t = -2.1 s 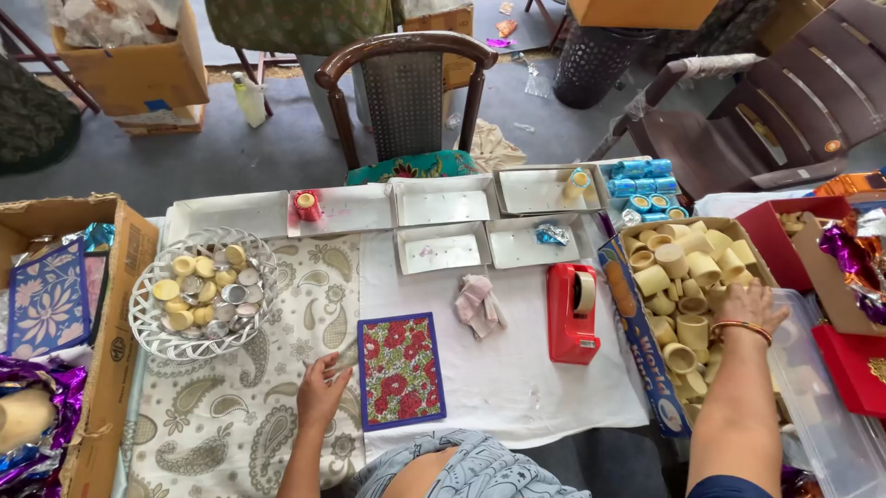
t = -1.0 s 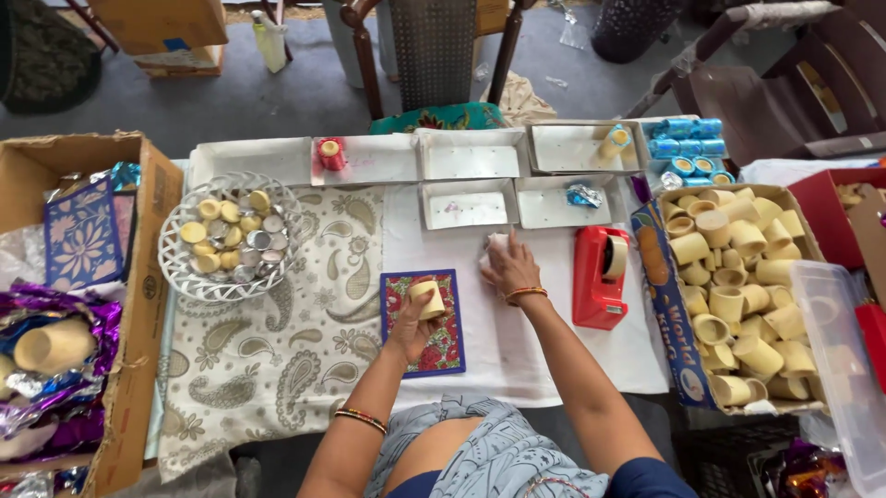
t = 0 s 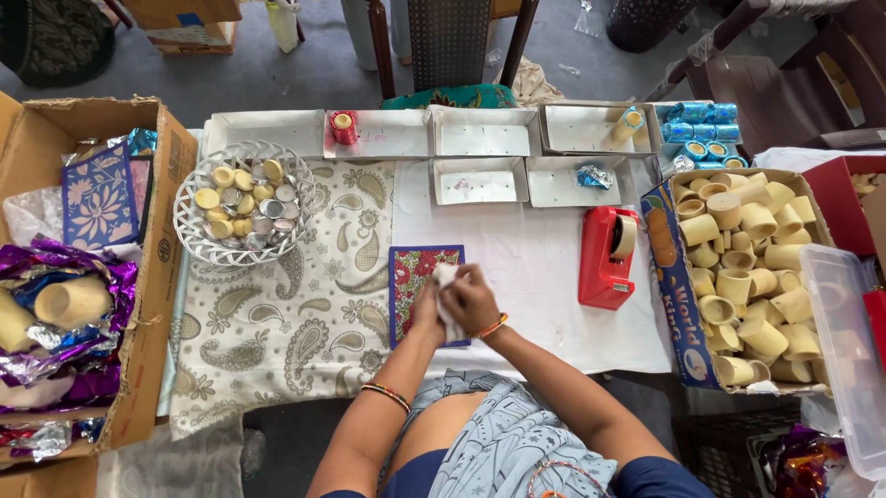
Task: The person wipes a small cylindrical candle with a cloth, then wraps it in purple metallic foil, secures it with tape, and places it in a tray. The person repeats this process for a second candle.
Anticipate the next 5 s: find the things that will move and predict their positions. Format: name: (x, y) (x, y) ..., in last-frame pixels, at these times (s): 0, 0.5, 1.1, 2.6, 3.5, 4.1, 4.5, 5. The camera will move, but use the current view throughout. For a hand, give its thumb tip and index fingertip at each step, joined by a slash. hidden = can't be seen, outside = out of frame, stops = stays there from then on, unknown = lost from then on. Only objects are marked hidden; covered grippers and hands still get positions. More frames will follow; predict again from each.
small cream cylindrical candle: (444, 281) (446, 287) (437, 288) (419, 268) (425, 260) (421, 276) stops
pinkish-white wiping cloth: (447, 290) (462, 284) (432, 271) (415, 268) (422, 266) (425, 262) (421, 257) (426, 254)
left hand: (435, 273)/(446, 272) (431, 270)/(438, 270) (425, 262)/(429, 263) (412, 253)/(425, 262) (419, 256)/(421, 262) (410, 257)/(423, 264) (408, 253)/(426, 263) (407, 255)/(419, 259)
right hand: (444, 294)/(450, 290) (468, 286)/(463, 265) (442, 281)/(433, 259) (424, 284)/(411, 266) (434, 280)/(417, 267) (431, 272)/(422, 255) stops

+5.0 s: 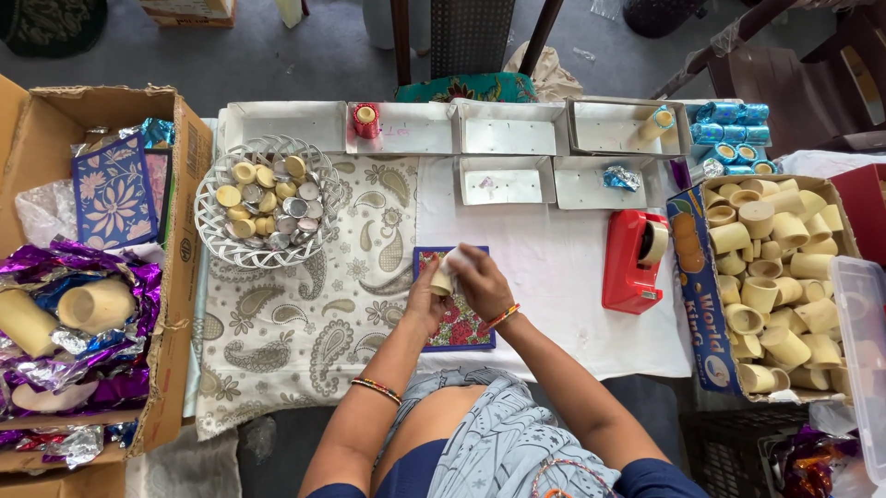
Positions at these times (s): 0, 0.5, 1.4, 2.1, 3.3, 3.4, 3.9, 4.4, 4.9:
small cream cylindrical candle: (442, 281) (443, 273) (449, 290) hidden (444, 283) (439, 284) (445, 290) (444, 289) (458, 289)
pinkish-white wiping cloth: (458, 263) (450, 285) (465, 296) (459, 289) (462, 278) (454, 269) (460, 279) (460, 283) (472, 289)
left hand: (433, 259)/(443, 262) (434, 261)/(440, 267) (458, 303)/(440, 279) (448, 268)/(449, 266) (448, 265)/(441, 266) (440, 261)/(440, 262) (435, 268)/(442, 269) (437, 268)/(444, 271) (453, 266)/(448, 271)
right hand: (457, 274)/(452, 258) (458, 294)/(446, 278) (469, 284)/(462, 270) (464, 289)/(462, 276) (466, 276)/(466, 263) (453, 284)/(455, 269) (462, 287)/(461, 277) (459, 278)/(461, 267) (473, 274)/(473, 264)

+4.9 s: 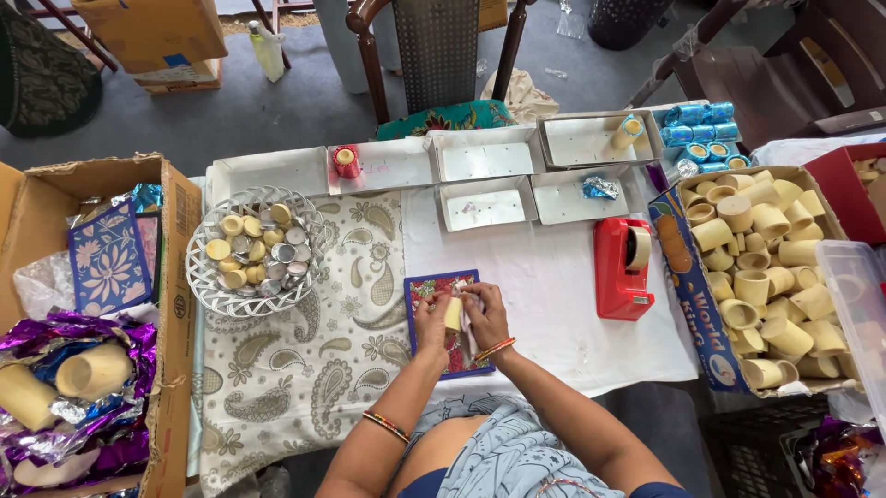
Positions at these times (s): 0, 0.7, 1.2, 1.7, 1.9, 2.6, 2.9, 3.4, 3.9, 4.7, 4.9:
small cream cylindrical candle: (453, 314) (457, 313) (462, 315) (442, 324) (456, 315) (459, 305) (460, 304) (462, 303) (468, 304) (451, 288) (452, 284)
pinkish-white wiping cloth: (467, 313) (467, 289) (458, 293) (448, 306) (463, 338) (465, 333) (455, 294) (473, 299) (472, 327) (462, 284) (470, 306)
left hand: (446, 292)/(442, 297) (448, 297)/(450, 305) (462, 301)/(453, 295) (433, 305)/(455, 310) (452, 295)/(444, 291) (455, 290)/(448, 288) (435, 281)/(447, 293) (462, 290)/(456, 284) (454, 287)/(453, 286) (438, 278)/(444, 282) (442, 271)/(438, 274)
right hand: (465, 298)/(464, 288) (459, 283)/(455, 280) (462, 290)/(452, 290) (446, 332)/(442, 313) (450, 300)/(453, 287) (457, 289)/(458, 282) (446, 308)/(452, 291) (472, 288)/(467, 286) (470, 282)/(461, 283) (455, 302)/(456, 277) (481, 270)/(455, 281)

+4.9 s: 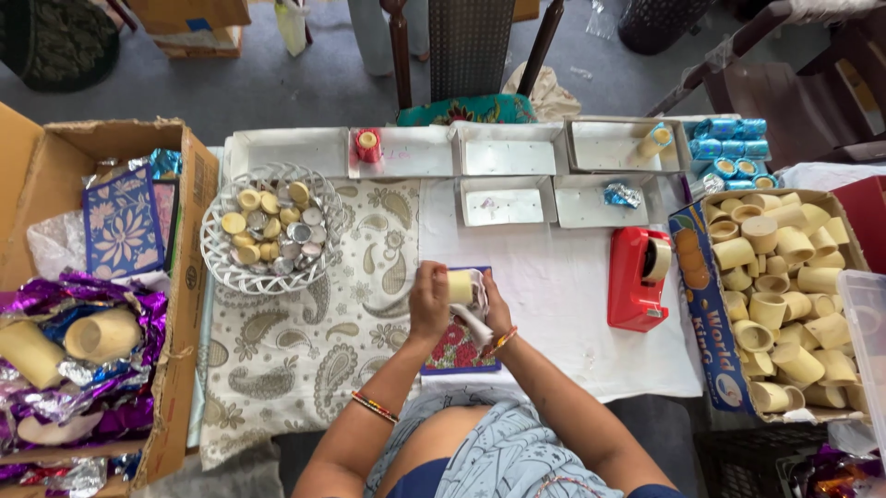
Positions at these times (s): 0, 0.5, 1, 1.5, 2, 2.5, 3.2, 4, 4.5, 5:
small cream cylindrical candle: (458, 286) (447, 285) (444, 292) (436, 294) (447, 300) (458, 311) (448, 289) (459, 296) (443, 284) (448, 290)
pinkish-white wiping cloth: (473, 310) (470, 272) (457, 270) (461, 283) (464, 276) (473, 336) (466, 323) (473, 315) (467, 281) (462, 297)
left hand: (450, 272)/(445, 275) (452, 288)/(446, 286) (451, 293)/(449, 284) (426, 276)/(443, 280) (448, 290)/(441, 285) (445, 294)/(439, 288) (430, 280)/(430, 283) (459, 304)/(455, 299) (440, 288)/(446, 293) (446, 294)/(449, 301)
right hand: (488, 274)/(460, 283) (465, 298)/(458, 278) (454, 294)/(444, 273) (452, 308)/(449, 299) (455, 284)/(451, 279) (454, 291)/(450, 282) (483, 285)/(463, 280) (472, 278)/(460, 269) (460, 299)/(459, 277) (451, 323)/(445, 317)

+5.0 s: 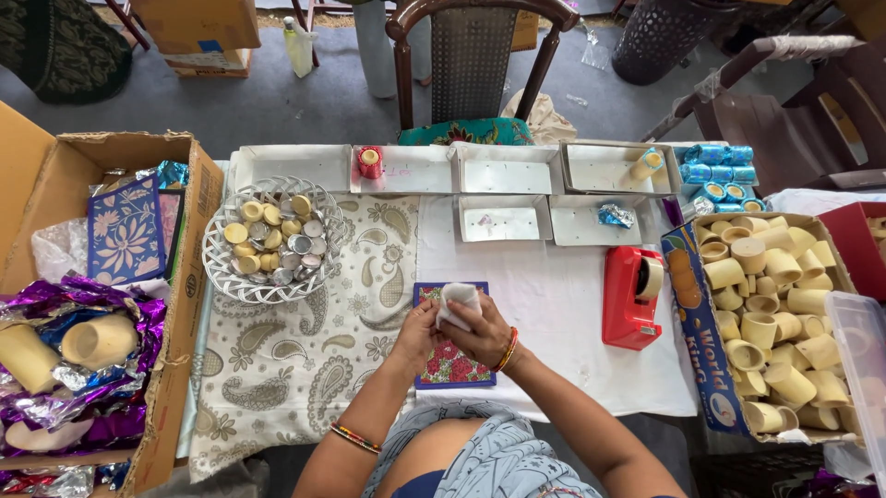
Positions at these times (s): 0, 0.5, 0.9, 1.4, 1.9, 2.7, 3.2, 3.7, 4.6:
small cream cylindrical candle: (444, 299) (448, 305) (444, 299) (452, 302) (442, 302) (453, 304) (453, 296) (468, 317) (441, 316)
pinkish-white wiping cloth: (458, 304) (462, 310) (460, 294) (462, 306) (459, 317) (461, 332) (468, 324) (475, 321) (457, 309)
left hand: (442, 302)/(445, 309) (444, 305)/(444, 315) (441, 302)/(442, 308) (445, 304)/(448, 307) (445, 301)/(446, 306) (443, 300)/(444, 304) (463, 315)/(445, 314) (476, 332)/(468, 312) (430, 295)/(441, 302)
right hand: (446, 330)/(441, 324) (458, 299)/(458, 291) (449, 323)/(449, 313) (459, 299)/(458, 283) (451, 318)/(454, 294) (475, 291)/(456, 289) (472, 296)/(465, 294) (476, 289)/(458, 298) (443, 330)/(447, 311)

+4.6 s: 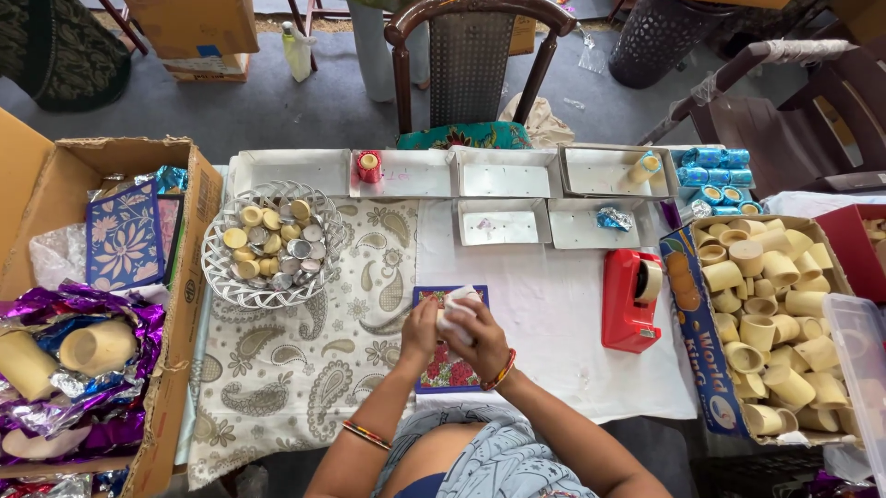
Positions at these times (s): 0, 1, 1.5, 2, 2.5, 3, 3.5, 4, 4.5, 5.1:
small cream cylindrical candle: (442, 320) hidden hidden (452, 319) (456, 325) (454, 315) (441, 309) (438, 317) (422, 302) hidden
pinkish-white wiping cloth: (458, 313) (447, 323) (452, 309) (462, 309) (462, 349) (471, 297) (465, 299) (459, 303) (445, 310) (452, 311)
left hand: (431, 299)/(442, 306) (432, 314)/(449, 323) (430, 303)/(441, 304) (451, 316)/(447, 304) (447, 309)/(445, 305) (462, 325)/(455, 298) (452, 324)/(436, 278) (451, 333)/(439, 298) (432, 301)/(419, 288) (428, 290)/(436, 289)
right hand: (444, 333)/(447, 314) (444, 359)/(440, 350) (440, 327)/(444, 314) (459, 315)/(458, 302) (460, 310)/(451, 307) (468, 312)/(464, 291) (466, 301)/(459, 286) (459, 311)/(452, 293) (445, 321)/(444, 295) (446, 342)/(440, 325)

